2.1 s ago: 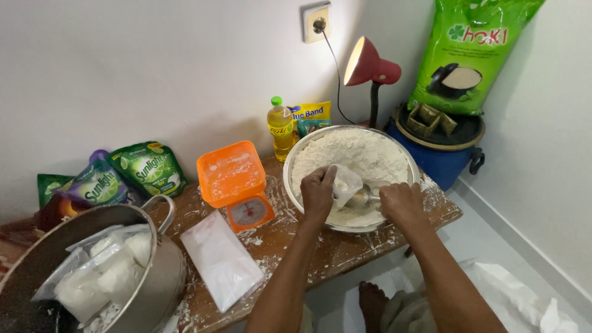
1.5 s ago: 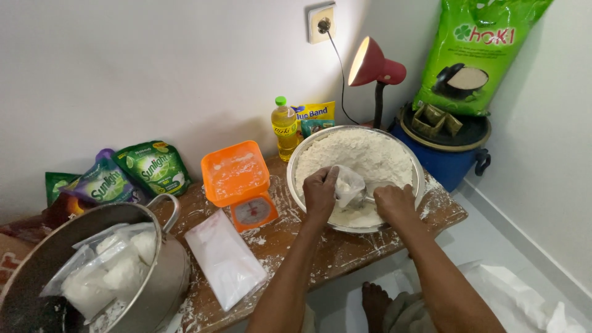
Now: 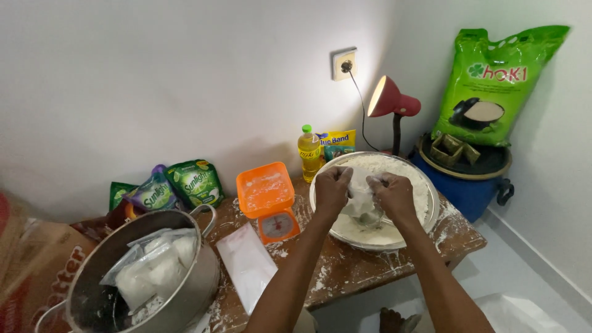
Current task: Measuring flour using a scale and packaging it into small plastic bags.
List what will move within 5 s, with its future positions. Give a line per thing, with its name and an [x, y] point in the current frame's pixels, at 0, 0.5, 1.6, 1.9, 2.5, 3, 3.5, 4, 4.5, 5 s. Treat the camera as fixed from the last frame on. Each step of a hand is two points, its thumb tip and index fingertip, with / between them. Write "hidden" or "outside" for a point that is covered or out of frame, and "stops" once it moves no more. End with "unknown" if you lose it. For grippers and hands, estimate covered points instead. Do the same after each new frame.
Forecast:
small clear plastic bag of flour: [361, 194] [330, 186] [254, 179] [257, 182] [256, 182] [260, 184] [260, 184] [260, 184] [259, 183] [257, 180]
left hand: [348, 170]/[351, 176] [316, 163]/[320, 168] [234, 164]/[242, 165] [238, 170]/[244, 171] [239, 166]/[236, 172] [233, 178]/[234, 184] [233, 189]/[235, 193] [236, 194]/[238, 202] [242, 171]/[232, 173] [242, 169]/[245, 177]
right hand: [371, 182]/[369, 185] [343, 174]/[344, 177] [265, 165]/[264, 169] [269, 170]/[269, 175] [266, 163]/[274, 179] [284, 166]/[288, 181] [293, 178]/[295, 190] [295, 180]/[299, 191] [271, 170]/[278, 180] [265, 176]/[263, 176]

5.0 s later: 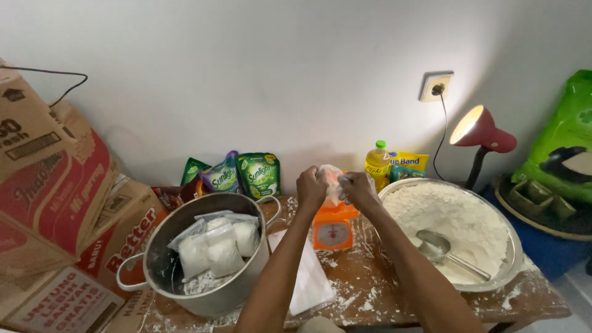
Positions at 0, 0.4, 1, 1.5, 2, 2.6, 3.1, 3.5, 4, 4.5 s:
small clear plastic bag of flour: [331, 184] [337, 178] [375, 194] [420, 221] [443, 249] [430, 241] [427, 240] [433, 240] [445, 240] [451, 250]
metal flour scoop: [439, 248] [439, 248] [439, 248] [439, 248] [439, 248] [447, 256] [455, 253] [497, 266] [544, 262] [533, 258]
left hand: [322, 171]/[322, 180] [326, 161]/[327, 170] [366, 173]/[368, 183] [414, 197]/[412, 210] [445, 232]/[433, 221] [427, 220]/[426, 226] [422, 219]/[421, 226] [426, 219]/[427, 226] [440, 221]/[440, 231] [446, 231]/[447, 240]
right hand: [341, 182]/[339, 182] [348, 175]/[342, 175] [387, 188]/[382, 189] [439, 213]/[430, 211] [460, 240]/[452, 239] [463, 270]/[470, 268] [475, 263]/[482, 271] [527, 278]/[532, 288] [575, 294]/[589, 304] [573, 296]/[567, 298]

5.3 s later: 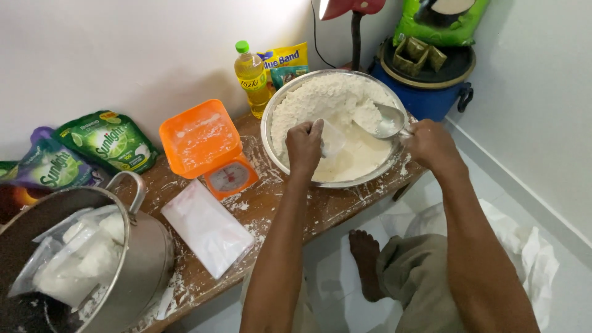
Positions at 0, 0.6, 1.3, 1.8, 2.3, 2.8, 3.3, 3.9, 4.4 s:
small clear plastic bag of flour: [331, 140] [332, 148] [340, 150] [335, 138] [330, 140] [337, 138] [339, 137] [333, 136] [299, 126]
metal flour scoop: [386, 122] [379, 137] [358, 142] [363, 124] [364, 146] [365, 146] [365, 145] [361, 148] [361, 148]
left hand: [320, 124]/[324, 131] [325, 123]/[327, 129] [332, 128]/[335, 131] [324, 125]/[328, 129] [318, 121]/[321, 124] [325, 118]/[328, 122] [328, 115]/[330, 119] [321, 119]/[317, 115] [276, 96]/[281, 100]
right hand: [410, 140]/[412, 141] [416, 156]/[412, 161] [385, 133]/[388, 145] [387, 102]/[394, 123] [383, 142]/[383, 148] [386, 144]/[386, 150] [378, 136]/[381, 137] [346, 129]/[341, 134] [314, 107]/[311, 109]

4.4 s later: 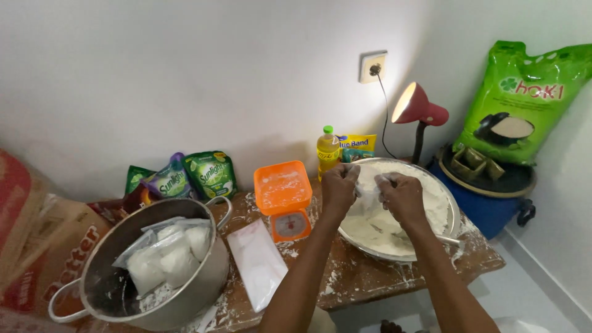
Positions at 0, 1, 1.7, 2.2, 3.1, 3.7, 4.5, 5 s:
small clear plastic bag of flour: [367, 192] [274, 179] [281, 183] [284, 182] [281, 180] [279, 179] [298, 168] [354, 176]
left hand: [356, 167]/[358, 171] [258, 160]/[261, 162] [257, 164]/[257, 171] [256, 170]/[257, 177] [270, 162]/[260, 167] [266, 165]/[269, 176] [283, 148]/[285, 161] [342, 157]/[345, 168]
right hand: [383, 181]/[379, 182] [286, 168]/[285, 171] [302, 169]/[300, 184] [318, 176]/[319, 189] [295, 171]/[297, 185] [291, 171]/[288, 180] [312, 158]/[308, 163] [368, 165]/[362, 172]

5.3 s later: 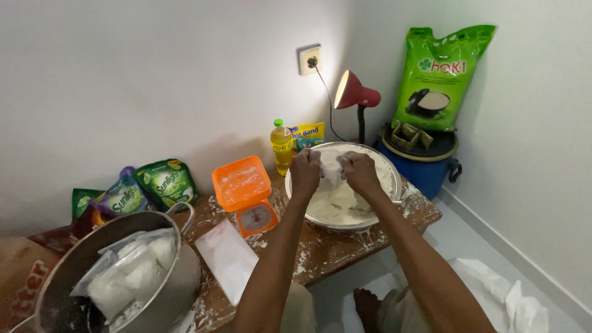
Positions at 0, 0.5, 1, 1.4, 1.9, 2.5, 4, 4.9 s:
small clear plastic bag of flour: [331, 170] [344, 197] [346, 203] [348, 196] [351, 195] [352, 200] stops
metal flour scoop: [367, 200] [367, 200] [367, 200] [373, 199] [376, 195] [393, 187] [392, 185] [376, 200]
left hand: [317, 152]/[320, 160] [336, 183]/[329, 193] [339, 184]/[337, 193] [337, 179]/[336, 189] [339, 180]/[339, 189] [345, 185]/[345, 193] [347, 186]/[346, 191] [352, 186]/[352, 191]
right hand: [343, 158]/[339, 167] [353, 189]/[351, 198] [357, 195]/[357, 202] [388, 200]/[393, 203] [389, 199]/[391, 205] [412, 202]/[414, 211] [411, 203]/[413, 208] [406, 212]/[408, 217]

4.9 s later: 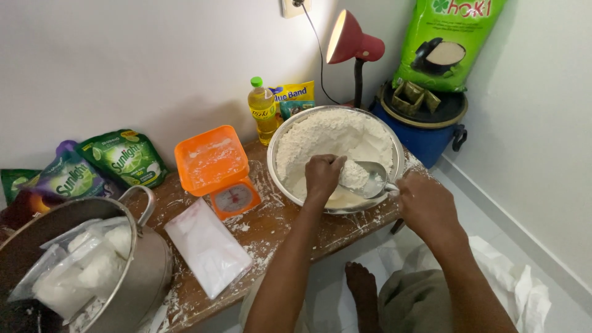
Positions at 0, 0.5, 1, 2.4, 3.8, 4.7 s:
small clear plastic bag of flour: [344, 178] [347, 178] [342, 168] [343, 170] [340, 164] [286, 148]
metal flour scoop: [370, 179] [354, 171] [384, 158] [368, 179] [356, 190] [356, 190]
left hand: [341, 159]/[341, 165] [341, 158]/[343, 163] [331, 152]/[331, 156] [334, 151]/[336, 156] [327, 148]/[326, 147] [265, 119]/[266, 120]
right hand: [403, 191]/[406, 196] [373, 155]/[375, 170] [418, 161]/[424, 169] [390, 172]/[391, 177] [356, 152]/[354, 154] [306, 124]/[303, 126]

